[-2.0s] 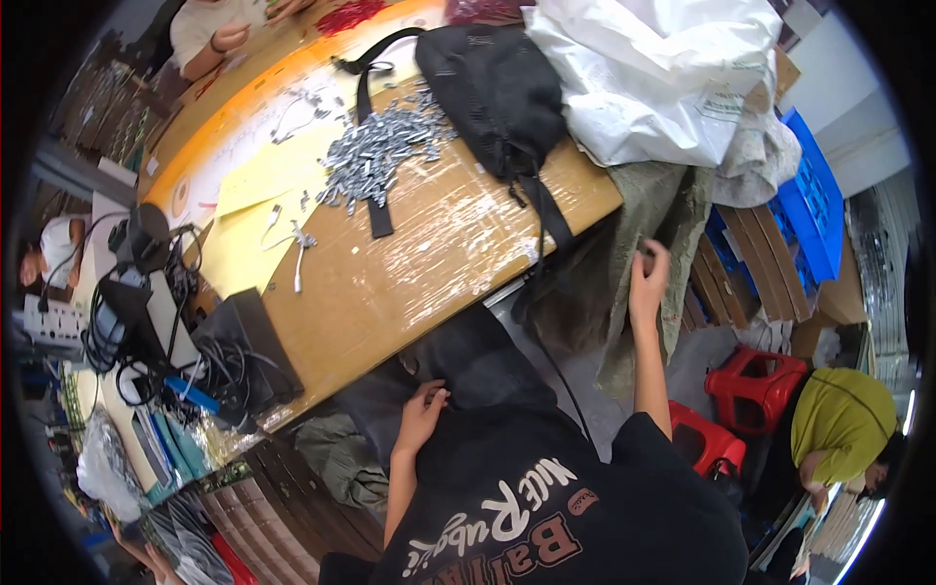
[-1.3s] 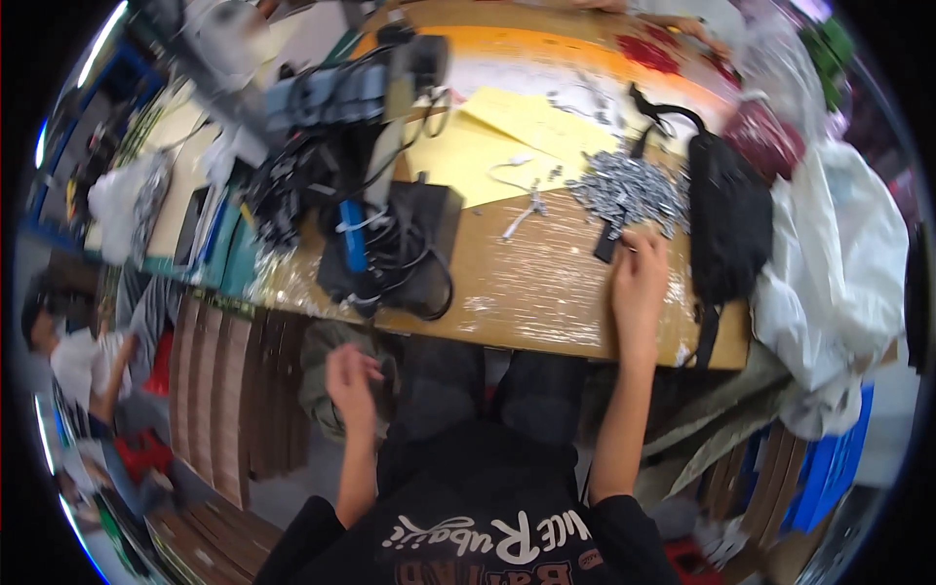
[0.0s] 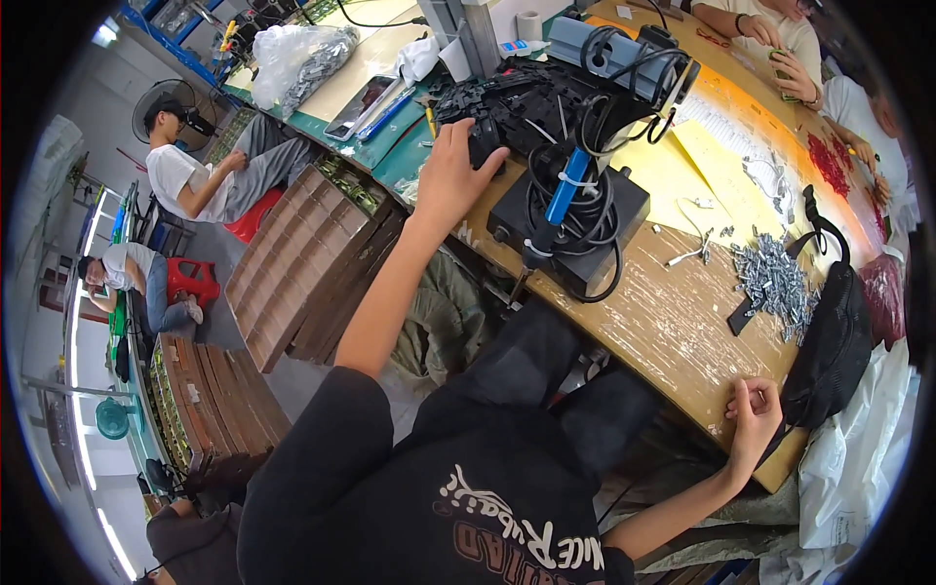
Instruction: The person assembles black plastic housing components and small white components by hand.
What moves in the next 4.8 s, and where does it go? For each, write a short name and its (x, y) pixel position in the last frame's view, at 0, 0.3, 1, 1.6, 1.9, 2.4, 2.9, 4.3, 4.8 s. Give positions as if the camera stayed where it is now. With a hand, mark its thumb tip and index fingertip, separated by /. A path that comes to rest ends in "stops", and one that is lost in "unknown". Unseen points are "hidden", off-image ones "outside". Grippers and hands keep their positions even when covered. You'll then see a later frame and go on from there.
black plastic housing: (484, 142) (485, 133) (378, 121) (712, 309) (720, 337) (723, 344) (729, 334) stops
left hand: (500, 157)/(475, 123) (491, 154)/(475, 116) (383, 158)/(386, 116) (704, 344)/(715, 323) (700, 367)/(711, 344) (704, 372)/(714, 348) (705, 365)/(716, 341) stops
right hand: (742, 382)/(745, 388) (745, 383)/(750, 382) (729, 388)/(736, 387) (731, 365)/(736, 362) (711, 369)/(722, 365) unknown

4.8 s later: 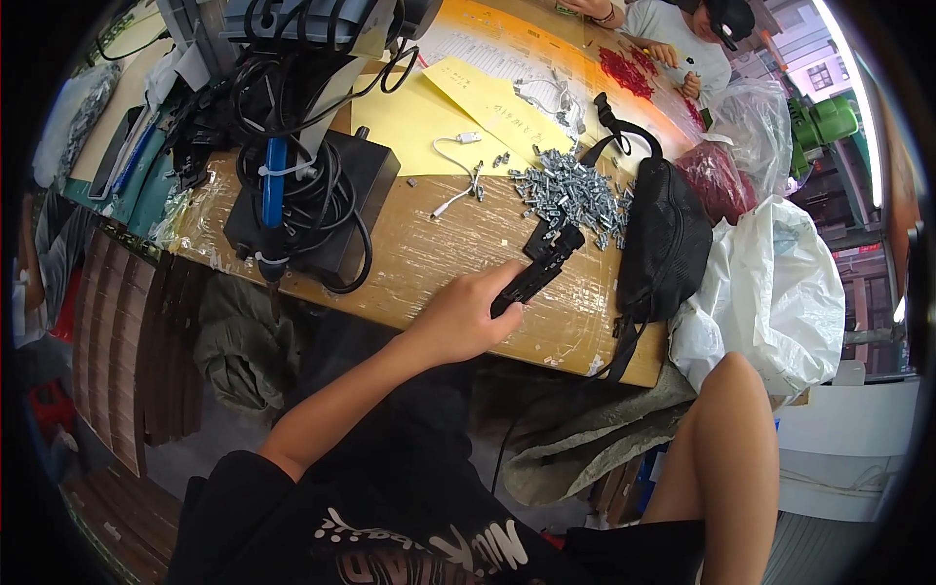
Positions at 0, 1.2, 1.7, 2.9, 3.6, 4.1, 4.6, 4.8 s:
black plastic housing: (537, 271) (515, 264) (526, 272) (517, 286) (515, 289) (517, 294) (521, 296) (528, 280)
small silvery-white component: hidden hidden hidden (552, 288) (547, 293) (552, 294) (557, 297) (570, 281)
left hand: (521, 309)/(525, 278) (508, 303)/(512, 272) (518, 302)/(517, 283) (518, 303)/(509, 284) (513, 309)/(504, 286) (515, 308)/(507, 287) (518, 312)/(512, 288) (527, 301)/(521, 279)

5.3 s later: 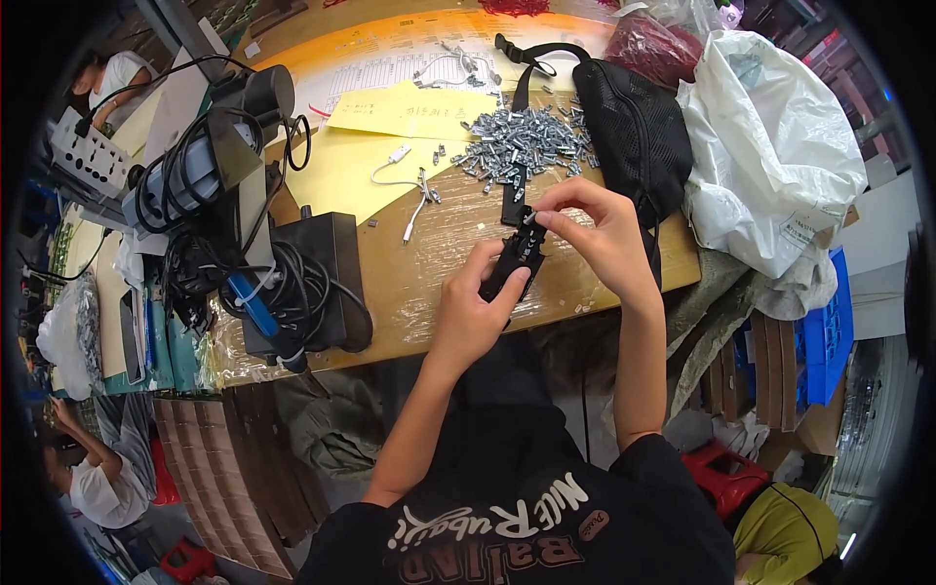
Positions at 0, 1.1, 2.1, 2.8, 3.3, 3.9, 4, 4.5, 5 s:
black plastic housing: (516, 259) (514, 263) (515, 262) (532, 266) (535, 269) (533, 270) (534, 270) (532, 270) (538, 276)
small silvery-white component: (529, 218) hidden (525, 213) (553, 225) (560, 234) (557, 237) (557, 236) (552, 233) (561, 239)
left hand: (522, 274)/(511, 257) (523, 276)/(509, 257) (522, 274)/(509, 258) (536, 285)/(525, 261) (539, 291)/(527, 268) (535, 292)/(525, 268) (535, 293)/(527, 268) (532, 292)/(524, 266) (537, 298)/(531, 271)
right hand: (545, 219)/(546, 210) (533, 219)/(538, 209) (537, 212)/(539, 202) (567, 224)/(566, 215) (575, 233)/(574, 225) (574, 234)/(569, 226) (575, 232)/(572, 224) (570, 229)/(568, 221) (572, 236)/(568, 217)

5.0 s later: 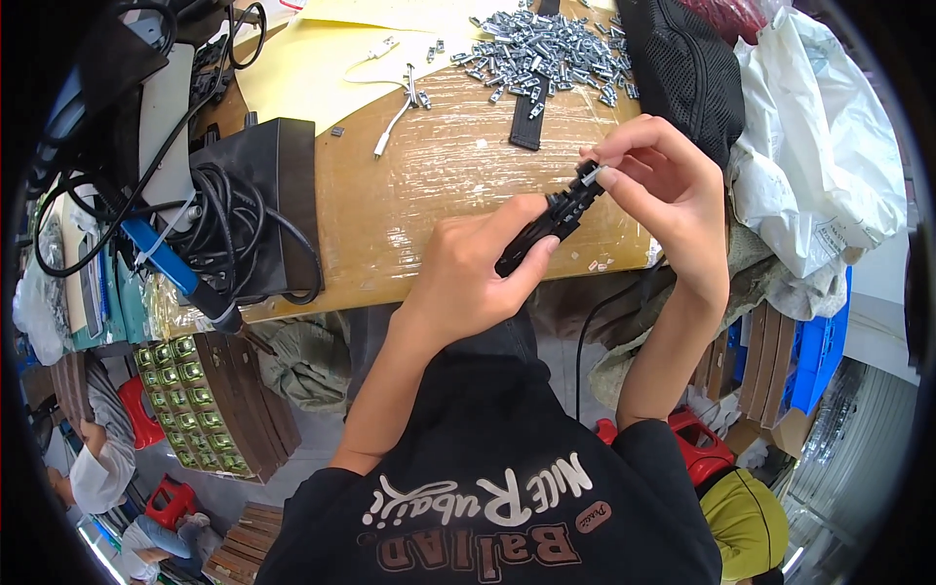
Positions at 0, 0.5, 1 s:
black plastic housing: (551, 218) (553, 236) (417, 438)
left hand: (546, 246)/(544, 211) (556, 259)/(552, 218) (415, 400)/(472, 422)
right hand: (606, 175)/(604, 149) (595, 212)/(589, 195) (460, 404)/(447, 396)

